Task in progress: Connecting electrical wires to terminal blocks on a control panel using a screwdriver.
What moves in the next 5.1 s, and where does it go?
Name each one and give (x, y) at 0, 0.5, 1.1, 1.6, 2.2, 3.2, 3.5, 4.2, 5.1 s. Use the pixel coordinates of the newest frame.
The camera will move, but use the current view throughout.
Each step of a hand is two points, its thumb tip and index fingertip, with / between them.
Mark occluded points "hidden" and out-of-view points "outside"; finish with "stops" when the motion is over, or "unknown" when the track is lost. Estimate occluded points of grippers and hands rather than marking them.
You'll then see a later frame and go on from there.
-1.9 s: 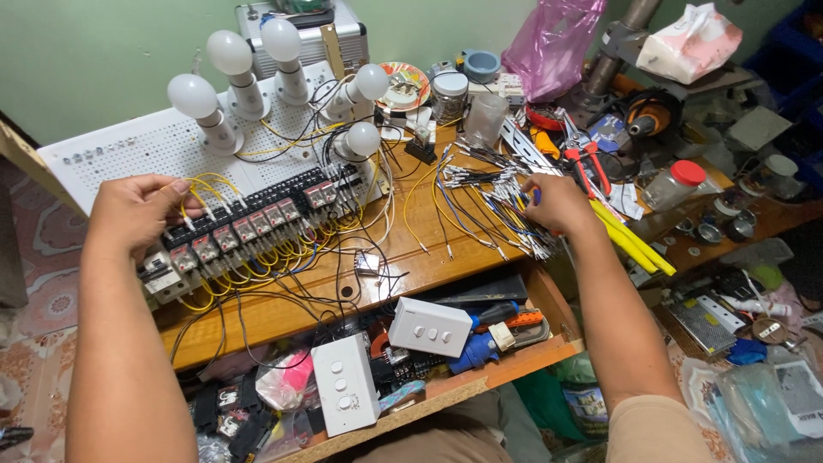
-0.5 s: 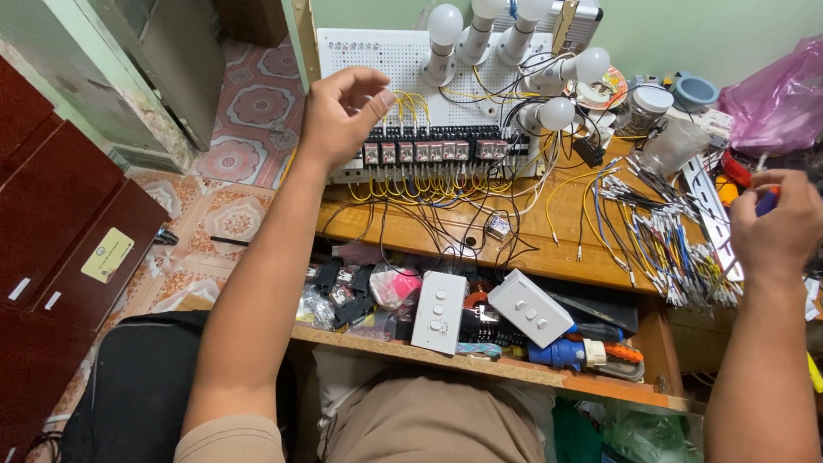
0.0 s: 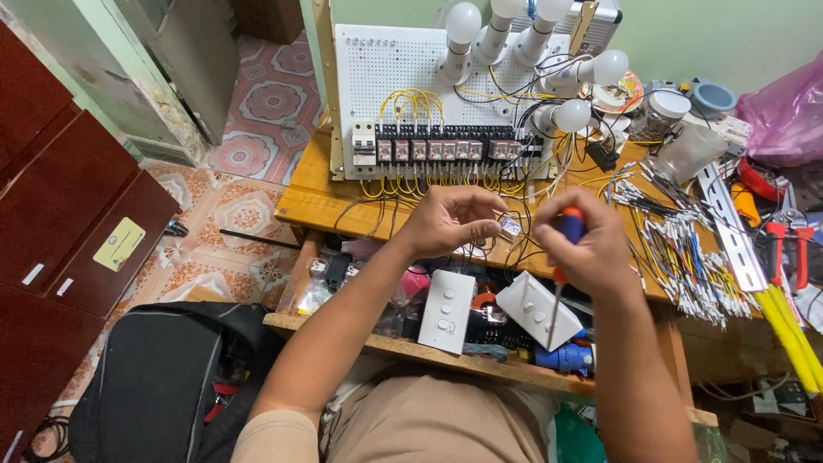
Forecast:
blue and orange screwdriver: (562, 264) (505, 280) (532, 269) (535, 268) (535, 266) (534, 264) (534, 262) (531, 271) (524, 276)
short yellow jumper wire: (527, 213) (475, 233) (503, 208) (499, 218) (496, 216) (492, 215) (493, 214) (492, 219) (485, 218)
left hand: (503, 230)/(508, 212) (471, 207)/(474, 209) (463, 201)/(463, 199) (472, 210)/(471, 206) (471, 208)/(470, 203) (467, 204)/(468, 201) (467, 205)/(467, 202) (466, 205)/(465, 199) (463, 203)/(461, 198)
right hand: (536, 229)/(537, 213) (482, 245)/(485, 235) (530, 224)/(524, 208) (535, 222)/(527, 214) (535, 220)/(527, 212) (531, 218)/(523, 214) (531, 216)/(524, 213) (529, 227)/(520, 218) (519, 235)/(511, 225)

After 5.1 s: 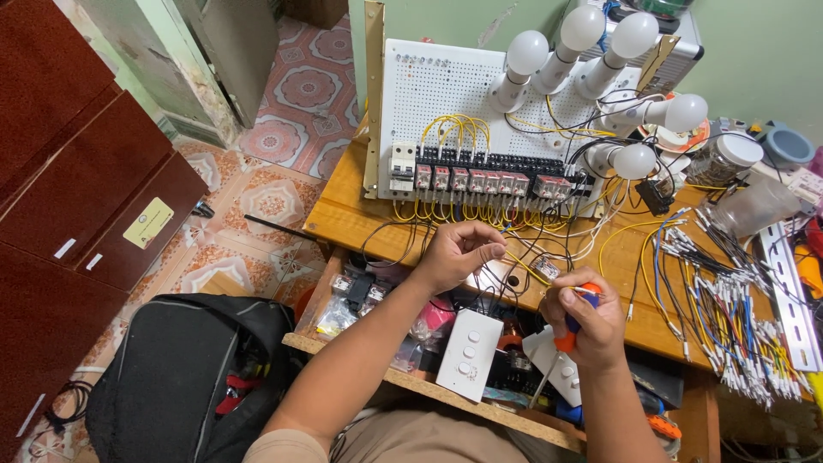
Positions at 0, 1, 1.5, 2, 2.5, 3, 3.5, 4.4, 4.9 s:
short yellow jumper wire: (529, 269) (528, 271) (543, 280) (543, 274) (546, 272) (548, 267) (547, 265) (548, 262) (539, 277)
left hand: (505, 249)/(504, 242) (510, 248)/(509, 242) (518, 268)/(517, 260) (520, 264)/(523, 268) (522, 266)/(519, 275) (523, 262)/(516, 282) (522, 274)/(518, 287) (524, 278)/(522, 288) (528, 268)/(517, 292)
right hand: (564, 293)/(557, 281) (553, 303)/(546, 289) (577, 290)/(569, 279) (578, 289)/(571, 275) (578, 289)/(571, 274) (578, 277)/(571, 262) (576, 274)/(568, 269) (570, 275)/(558, 278) (564, 276)/(551, 274)

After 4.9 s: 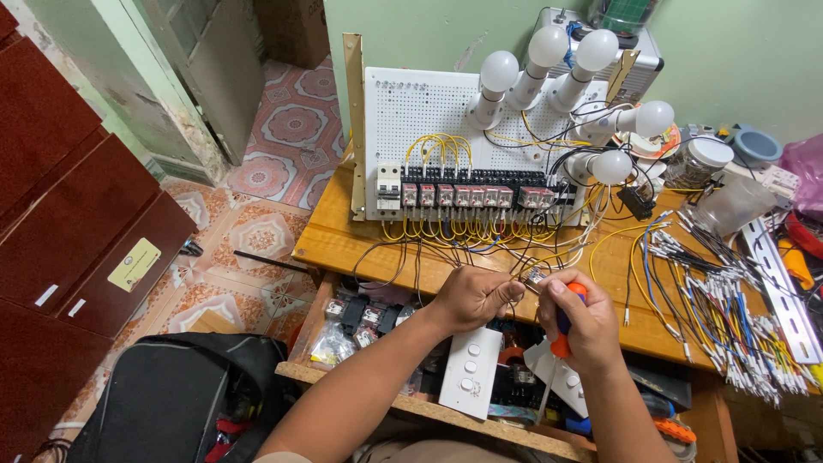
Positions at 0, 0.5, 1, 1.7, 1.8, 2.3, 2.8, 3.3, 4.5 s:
blue and orange screwdriver: (561, 345) (557, 346) (557, 346) (594, 286) (552, 244) (486, 210) (475, 206) (473, 201) (469, 197)
short yellow jumper wire: (531, 287) (530, 284) (543, 285) (412, 88) (416, 86) (446, 124) (435, 126) (442, 145) (436, 150)
left hand: (519, 278)/(512, 304) (520, 279)/(510, 305) (530, 294)/(512, 308) (427, 118)/(423, 114) (422, 117)/(422, 109) (447, 151)/(448, 142) (443, 159)/(446, 144) stops
right hand: (557, 284)/(544, 283) (547, 288)/(535, 284) (547, 292)/(538, 281) (611, 296)/(619, 257) (533, 273)/(549, 241) (468, 212)/(466, 207) (465, 216)/(460, 211) (460, 210)/(457, 205) (440, 209)/(451, 200)

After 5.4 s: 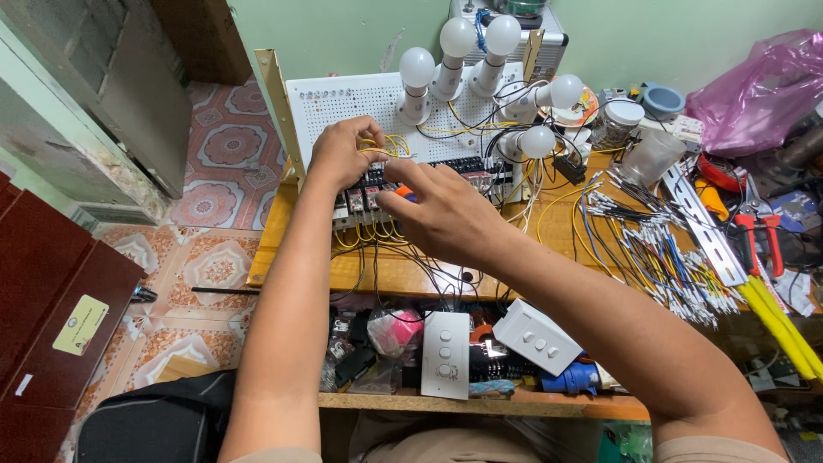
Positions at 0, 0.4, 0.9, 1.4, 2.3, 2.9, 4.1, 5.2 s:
blue and orange screwdriver: (405, 193) (406, 190) (403, 192) (403, 193) (429, 189) (417, 200) (417, 193) (419, 187)
short yellow jumper wire: (375, 149) (375, 144) (370, 147) (375, 155) (380, 167) stops
right hand: (402, 207)/(384, 200) (400, 206)/(387, 201) (401, 210)/(382, 205) (406, 209)/(389, 206) (439, 194)/(435, 200) (400, 213)/(398, 210) (409, 199)/(407, 190) (410, 196)/(409, 192)

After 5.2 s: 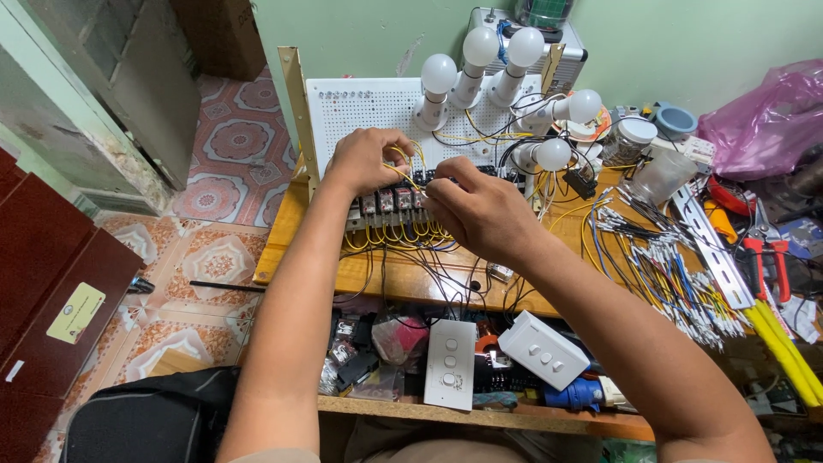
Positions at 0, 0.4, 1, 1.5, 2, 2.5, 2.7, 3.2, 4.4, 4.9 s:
short yellow jumper wire: (397, 170) (397, 171) (397, 171) (397, 171) (396, 169) (390, 144) stops
left hand: (407, 171)/(413, 157) (406, 172)/(411, 159) (407, 172)/(411, 157) (407, 173)/(411, 157) (409, 172)/(411, 158) (401, 150)/(398, 136) (396, 148)/(388, 131) (398, 144)/(392, 130) (382, 151)/(392, 135) (377, 151)/(388, 135)

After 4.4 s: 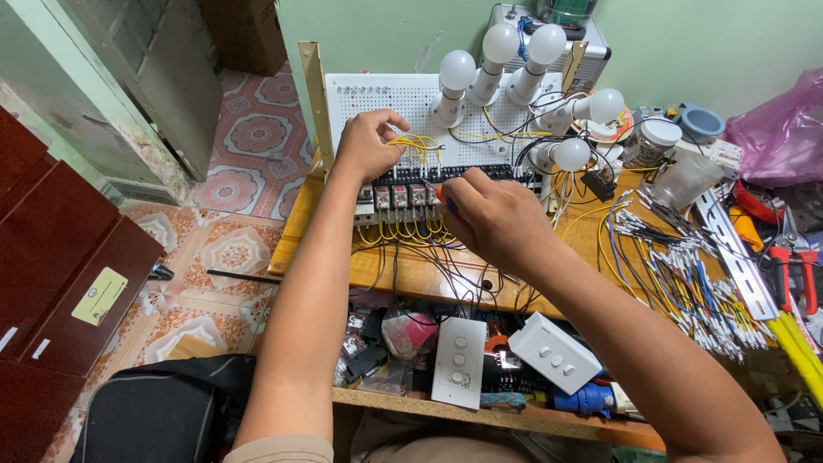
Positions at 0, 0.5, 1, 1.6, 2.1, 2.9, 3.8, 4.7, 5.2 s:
blue and orange screwdriver: (441, 193) (442, 192) (451, 192) (498, 191) (504, 203) (452, 198) (451, 189) (460, 195) (475, 186)
short yellow jumper wire: (403, 140) (404, 138) (404, 138) (381, 109) (416, 146) (421, 155) (428, 150) (423, 143) (428, 150)
left hand: (396, 146)/(406, 130) (391, 146)/(402, 130) (398, 146)/(403, 132) (376, 131)/(396, 126) (412, 148)/(426, 134) (427, 158)/(434, 145) (424, 150)/(431, 153) (430, 145)/(428, 142) (431, 151)/(432, 151)
right hand: (449, 206)/(446, 197) (448, 208)/(448, 197) (453, 201)/(456, 192) (504, 196)/(512, 179) (514, 207)/(523, 197) (457, 218)/(448, 208) (450, 204)/(446, 187) (466, 208)/(448, 208) (484, 187)/(475, 185)

